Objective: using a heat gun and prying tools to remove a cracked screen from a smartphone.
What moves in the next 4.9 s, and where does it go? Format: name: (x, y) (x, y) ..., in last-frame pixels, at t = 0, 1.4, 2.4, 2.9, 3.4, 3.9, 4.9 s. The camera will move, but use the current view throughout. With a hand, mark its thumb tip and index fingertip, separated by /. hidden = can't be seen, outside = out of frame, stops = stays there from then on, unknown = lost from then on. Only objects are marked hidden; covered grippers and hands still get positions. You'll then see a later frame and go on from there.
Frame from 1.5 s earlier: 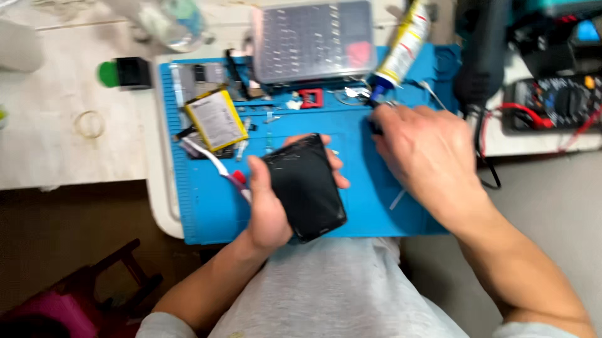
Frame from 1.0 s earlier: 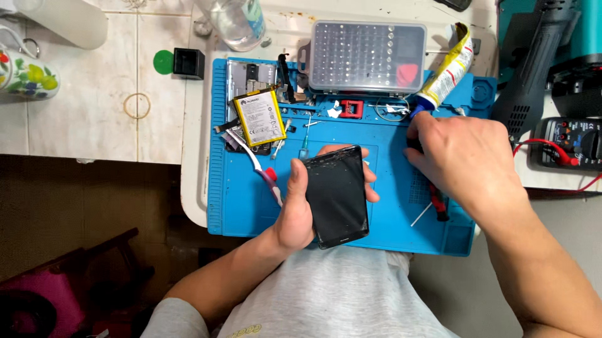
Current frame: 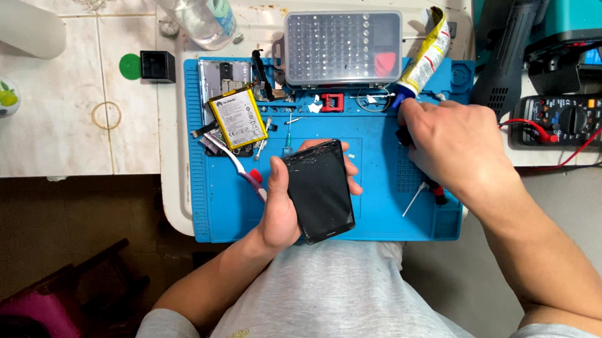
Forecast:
cracked black smartphone: (319, 191) (300, 171) (270, 182) (265, 197) (264, 196) (268, 200) (280, 186)
flat dark plastic pry card: (404, 136) (379, 201) (388, 210) (391, 217) (386, 215) (382, 215) (375, 206)
left hand: (273, 159)/(342, 148) (222, 128)/(317, 112) (171, 187)/(270, 111) (147, 254)/(244, 135) (154, 264)/(240, 135) (187, 233)/(268, 114) (208, 224)/(274, 134)
right hand: (421, 137)/(414, 123) (390, 182)/(404, 157) (374, 209)/(377, 205) (368, 219)/(373, 217) (362, 214)/(369, 211) (359, 205)/(369, 209) (361, 207)/(371, 205)

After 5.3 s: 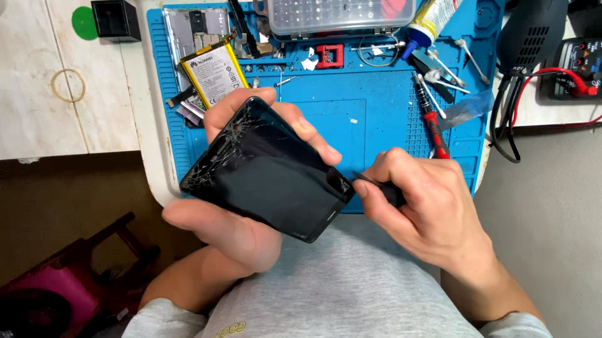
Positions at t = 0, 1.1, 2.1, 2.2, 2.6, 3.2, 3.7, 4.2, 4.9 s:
cracked black smartphone: (267, 171) (276, 158) (299, 157) (294, 154) (277, 153) (290, 172) (314, 172) (318, 199) (309, 169)
flat dark plastic pry card: (382, 188) (365, 185) (359, 215) (363, 206) (375, 212) (370, 194) (376, 219) (368, 261) (363, 237)
left hand: (172, 223)/(262, 99) (194, 154)/(288, 85) (235, 79)/(345, 81) (221, 84)/(337, 82) (181, 107)/(303, 74) (186, 138)/(313, 100) (249, 95)/(347, 91) (265, 87)/(359, 84) (312, 215)/(268, 107)
right hand: (360, 183)/(376, 188) (350, 181)/(367, 188) (354, 212)/(364, 230) (351, 206)/(370, 222) (360, 203)/(383, 214) (364, 183)/(375, 181) (375, 197)/(395, 190) (351, 208)/(345, 196) (334, 188)/(344, 174)

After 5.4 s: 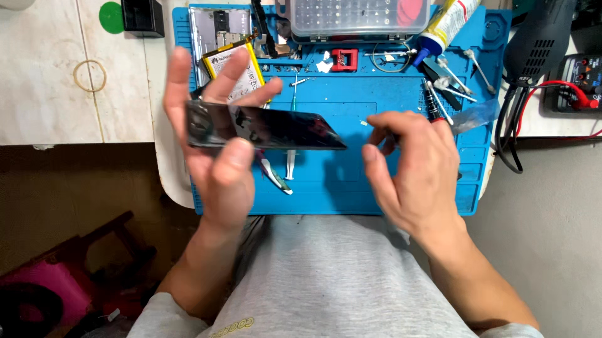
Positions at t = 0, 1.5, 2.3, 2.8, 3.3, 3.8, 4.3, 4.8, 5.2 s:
cracked black smartphone: (263, 129) (294, 153) (299, 142) (296, 144) (306, 146) (315, 149) (320, 156) (323, 157) (326, 159)
flat dark plastic pry card: (387, 143) (348, 114) stops
clear syringe with green needle hub: (292, 153) (423, 113) (427, 194) (427, 192) (419, 195) (414, 200) (416, 209) (409, 209) (401, 205)
left hand: (250, 142)/(185, 60) (246, 165)/(238, 75) (251, 146)/(249, 84) (248, 154)/(247, 87) (274, 163)/(253, 84) (333, 185)/(252, 74) (339, 190)/(259, 81) (343, 191)/(268, 80) (346, 195)/(276, 84)
right hand: (370, 146)/(378, 120) (412, 107)/(444, 121) (457, 211)/(482, 195) (456, 207)/(480, 192) (445, 208)/(475, 194) (437, 214)/(469, 200) (437, 223)/(472, 211) (431, 224)/(468, 209) (421, 221)/(454, 208)

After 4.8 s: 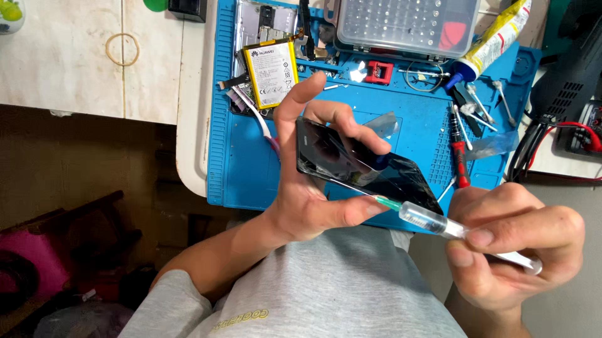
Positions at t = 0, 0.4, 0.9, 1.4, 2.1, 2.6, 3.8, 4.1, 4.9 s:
cracked black smartphone: (364, 165) (367, 168) (361, 165) (354, 165) (334, 156) (324, 148) (365, 156) (382, 141) (333, 155)
clear syringe with green needle hub: (443, 226) (435, 222) (444, 227) (466, 234) (489, 240) (505, 241) (447, 145) stops
left hand: (379, 201)/(319, 83) (382, 205)/(327, 87) (374, 202)/(320, 84) (323, 179)/(308, 83) (296, 167)/(276, 73) (285, 158)/(263, 70) (373, 216)/(324, 192) (379, 243)/(348, 196) (340, 147)/(345, 109)
right hand: (455, 244)/(494, 234) (446, 239)/(481, 231) (454, 243)/(493, 234) (479, 250)/(512, 244) (500, 263)/(532, 259) (516, 265)/(542, 259) (396, 180)/(365, 175) (401, 170)/(383, 168) (388, 137)/(406, 113)

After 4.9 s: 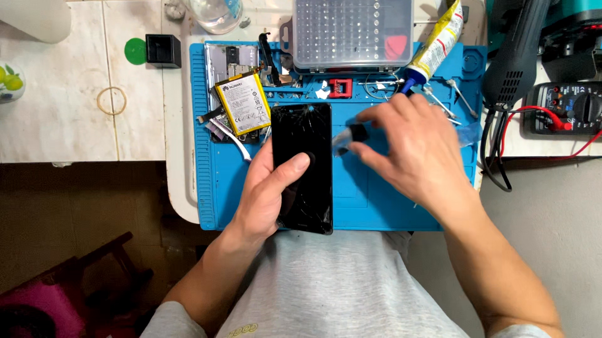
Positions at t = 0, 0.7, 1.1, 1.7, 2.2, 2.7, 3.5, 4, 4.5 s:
cracked black smartphone: (303, 167) (297, 153) (285, 147) (291, 148) (285, 151) (287, 151) (286, 151) (288, 154) (291, 156)
flat dark plastic pry card: (351, 137) (348, 146) (357, 154) (375, 173) (374, 200) (370, 205) (372, 197) stops
left hand: (305, 158)/(309, 125) (296, 159)/(298, 117) (299, 162)/(281, 113) (310, 162)/(292, 115) (304, 166)/(289, 122) (305, 169)/(288, 122) (307, 169)/(278, 121) (311, 174)/(289, 132) (312, 175)/(289, 131)
right hand: (353, 144)/(366, 120) (352, 158)/(352, 133) (356, 171)/(361, 157) (383, 173)/(356, 158) (367, 190)/(369, 203) (363, 194)/(369, 203) (362, 189)/(373, 200) (360, 194)/(382, 198) (360, 193)/(376, 196)

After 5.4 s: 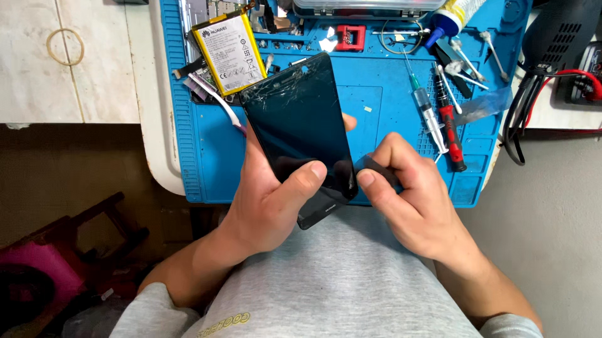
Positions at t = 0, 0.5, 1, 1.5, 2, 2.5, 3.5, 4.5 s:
cracked black smartphone: (300, 139) (312, 151) (309, 154) (309, 151) (318, 158) (319, 165) (319, 183) (291, 152)
flat dark plastic pry card: (378, 175) (388, 181) (385, 187) (389, 180) (391, 176) (382, 177) (378, 166) (367, 199)
left hand: (321, 163)/(307, 107) (330, 161)/(338, 118) (280, 150)/(347, 138) (314, 143)/(357, 120) (315, 162)/(365, 136) (275, 122)/(340, 88) (278, 148)/(341, 100) (221, 118)/(294, 60)
right hand: (362, 171)/(381, 187) (370, 177)/(400, 190) (366, 189)/(393, 198) (371, 178)/(391, 194) (373, 172)/(399, 186) (365, 174)/(386, 189) (366, 161)/(382, 177) (353, 199)/(378, 212)

